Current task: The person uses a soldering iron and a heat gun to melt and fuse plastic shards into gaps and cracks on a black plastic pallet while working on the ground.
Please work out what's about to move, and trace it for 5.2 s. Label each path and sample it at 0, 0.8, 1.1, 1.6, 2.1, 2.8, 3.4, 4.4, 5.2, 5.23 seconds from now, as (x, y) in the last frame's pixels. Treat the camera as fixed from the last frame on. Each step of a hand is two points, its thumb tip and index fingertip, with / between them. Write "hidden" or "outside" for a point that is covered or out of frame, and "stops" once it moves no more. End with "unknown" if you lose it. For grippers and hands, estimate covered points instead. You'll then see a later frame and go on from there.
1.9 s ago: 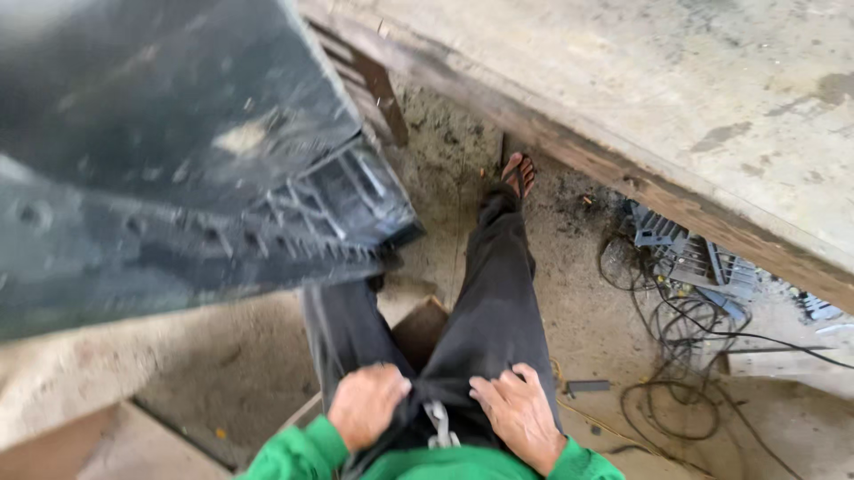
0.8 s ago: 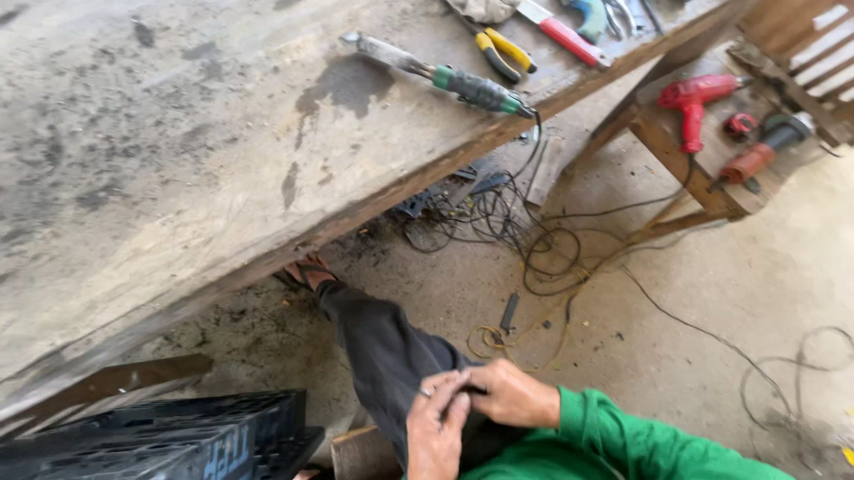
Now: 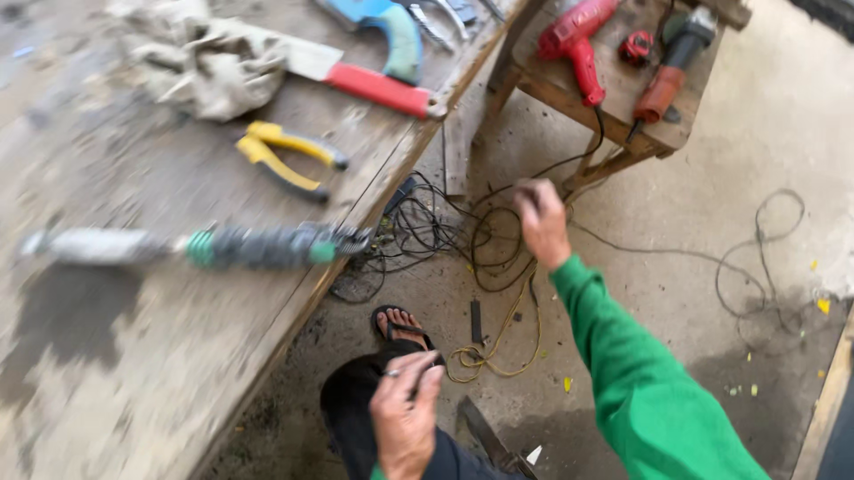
left hand: (437, 372)/(432, 357) outside (70, 463)/(61, 465) (104, 464)/(104, 472) (114, 462)/(90, 451) (122, 455)/(80, 439) (245, 423)/(215, 418) (349, 259)/(318, 210) (585, 106)/(571, 114) (586, 99)/(572, 109)
right hand: (520, 199)/(520, 190) outside (97, 439)/(92, 424) outside outside outside outside (316, 199)/(306, 178) (569, 88)/(592, 52) (569, 89)/(591, 53)

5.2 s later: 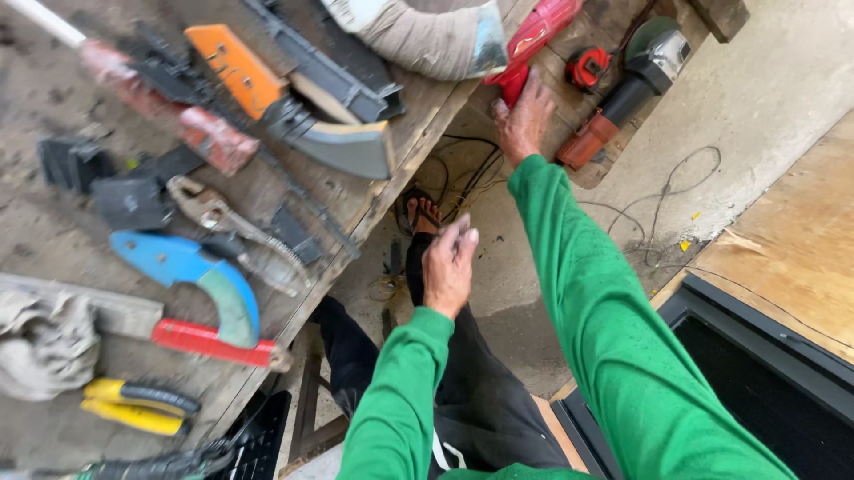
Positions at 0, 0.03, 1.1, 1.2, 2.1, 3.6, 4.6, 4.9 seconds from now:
soldering iron with green taped handle: (113, 472) (113, 472) (113, 472) (113, 472) (79, 472) outside outside outside
red heat gun: (531, 43) (532, 42) (346, 449) (312, 479) outside outside outside outside
left hand: (474, 233)/(467, 215) (478, 221)/(471, 204) (386, 415)/(388, 397) (351, 446)/(358, 426) outside outside stops
right hand: (499, 105)/(536, 66) (500, 105)/(536, 66) (383, 460)/(358, 436) outside/(324, 465) outside/(148, 460) outside outside outside

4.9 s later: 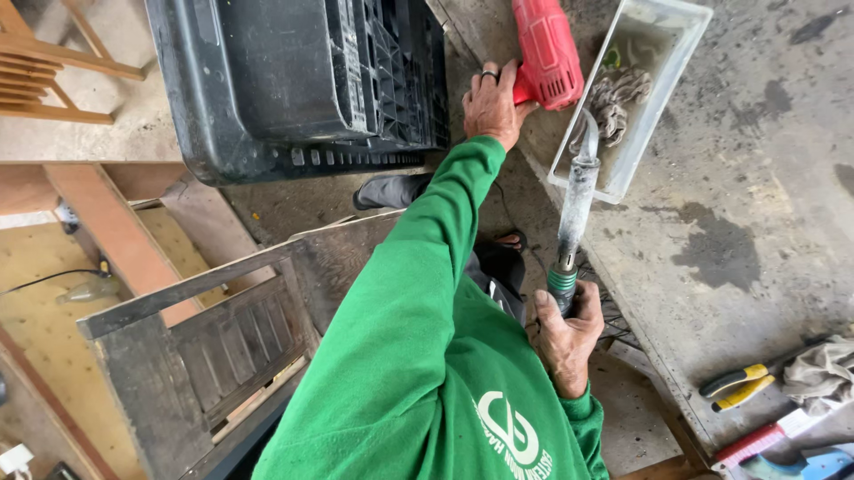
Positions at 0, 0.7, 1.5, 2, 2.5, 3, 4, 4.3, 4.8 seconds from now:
soldering iron with green taped handle: (568, 256) (545, 226) (530, 215) (586, 197) (735, 435) outside outside outside outside
crumpled grey rag: (823, 373) (823, 373) (823, 373) (823, 373) (823, 373) (823, 373) (792, 316) (798, 331) (798, 331)
left hand: (534, 104)/(513, 58) (537, 107)/(514, 57) (367, 250)/(366, 249) (440, 273)/(449, 258) (684, 332)/(697, 324) (691, 322)/(708, 313) (795, 312)/(797, 299) (851, 291)/outside outside
right hand: (541, 294)/(558, 289) (513, 255)/(526, 259) (501, 246)/(517, 248) (533, 224)/(540, 229) (665, 389)/(669, 404) (775, 416)/(782, 434) (767, 400)/(782, 424) (773, 404)/(787, 427) (799, 363)/(804, 370)

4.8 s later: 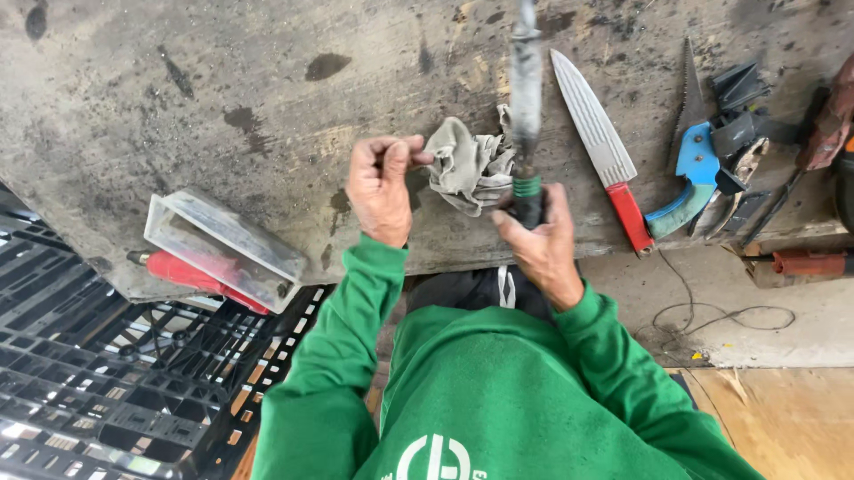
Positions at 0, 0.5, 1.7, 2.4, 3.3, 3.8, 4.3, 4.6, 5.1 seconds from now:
soldering iron with green taped handle: (526, 153) (375, 125) (365, 144) (354, 136) stops
left hand: (404, 152)/(403, 148) (336, 211)/(342, 204) (331, 180)/(340, 174) outside outside outside outside outside outside
right hand: (495, 218)/(519, 199) (375, 192)/(395, 174) (387, 196)/(404, 158) outside outside outside unknown

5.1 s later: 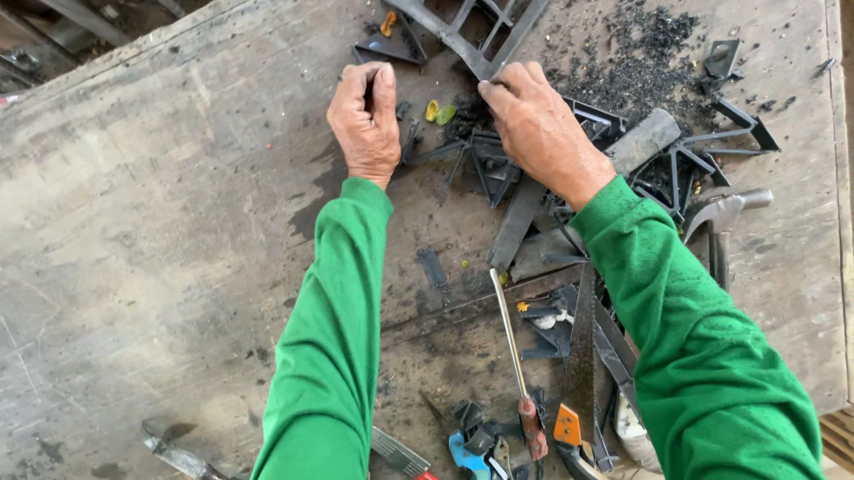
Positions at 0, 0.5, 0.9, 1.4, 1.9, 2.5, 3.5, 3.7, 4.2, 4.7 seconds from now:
handful of black plastic crumbs: hidden (468, 119) (521, 132) (377, 392) outside outside outside outside outside outside
left hand: (386, 68)/(384, 74) (387, 75)/(388, 79) (339, 105)/(358, 111) (349, 375)/(373, 370) outside outside outside outside outside outside
right hand: (497, 110)/(483, 85) (451, 143)/(455, 108) (503, 110)/(510, 100) (352, 412)/(357, 411) outside outside outside outside outside outside

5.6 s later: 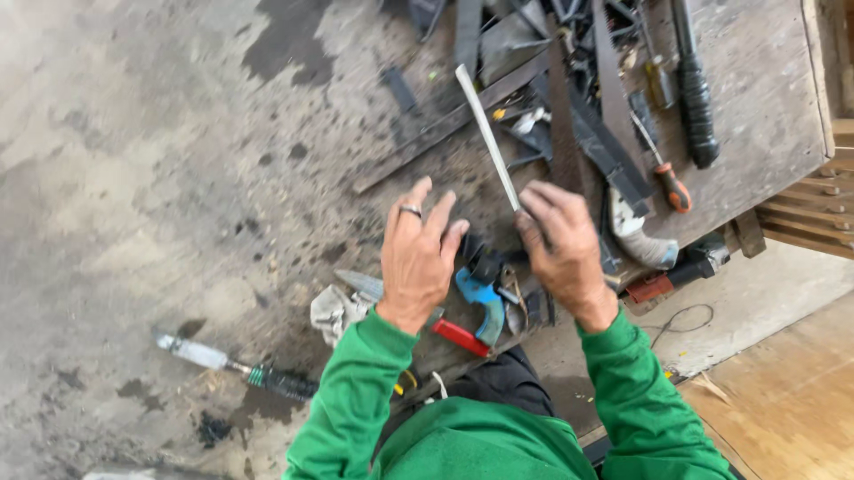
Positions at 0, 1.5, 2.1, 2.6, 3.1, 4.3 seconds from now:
bunch of thin plastic shards: hidden (571, 23) (571, 25) (559, 48) (563, 46) (489, 120)
left hand: (461, 226)/(448, 195) (576, 43)/(578, 36) (575, 24)/(574, 11) (542, 17)/(567, 24) (549, 45)/(570, 49) (523, 149)/(522, 139)
right hand: (521, 221)/(525, 193) (608, 77)/(621, 40) (615, 78)/(624, 61) (612, 57)/(620, 44) (596, 79)/(598, 58) (571, 177)/(556, 138)

